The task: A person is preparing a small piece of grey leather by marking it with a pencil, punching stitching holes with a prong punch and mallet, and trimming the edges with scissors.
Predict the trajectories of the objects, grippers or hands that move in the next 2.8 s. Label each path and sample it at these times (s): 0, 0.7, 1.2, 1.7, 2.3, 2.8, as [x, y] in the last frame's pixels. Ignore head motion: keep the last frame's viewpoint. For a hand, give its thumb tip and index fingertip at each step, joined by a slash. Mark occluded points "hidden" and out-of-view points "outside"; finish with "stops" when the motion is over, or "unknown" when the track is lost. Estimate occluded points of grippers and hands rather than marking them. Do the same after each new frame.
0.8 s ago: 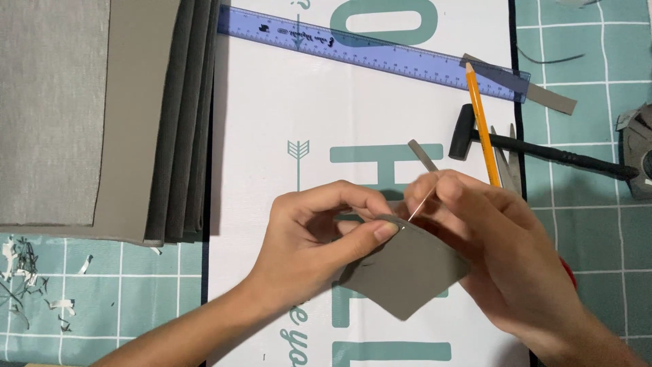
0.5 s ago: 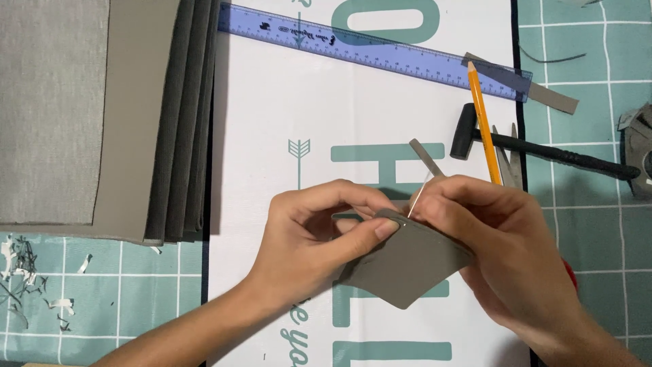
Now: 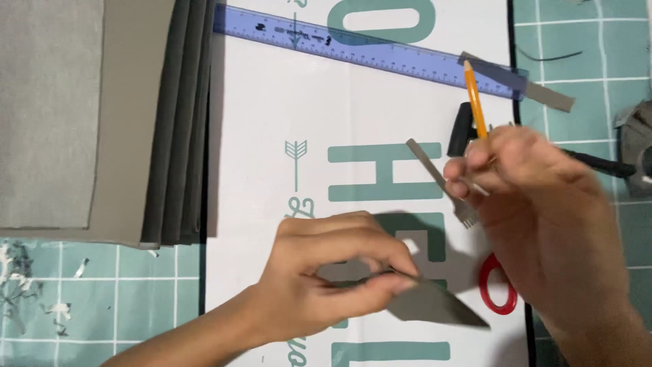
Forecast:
small grey leather piece: [430, 304] [386, 240] [389, 241] [388, 237] [393, 224] [387, 213]
left hand: [409, 271]/[409, 261] [368, 204]/[381, 193] [372, 207]/[386, 197] [373, 211]/[383, 195] [375, 221]/[383, 209] [355, 260]/[375, 253]
right hand: [486, 174]/[476, 179] [425, 216]/[427, 220] [426, 218]/[418, 209] [432, 216]/[419, 208] [432, 232]/[420, 226] [415, 249]/[419, 251]

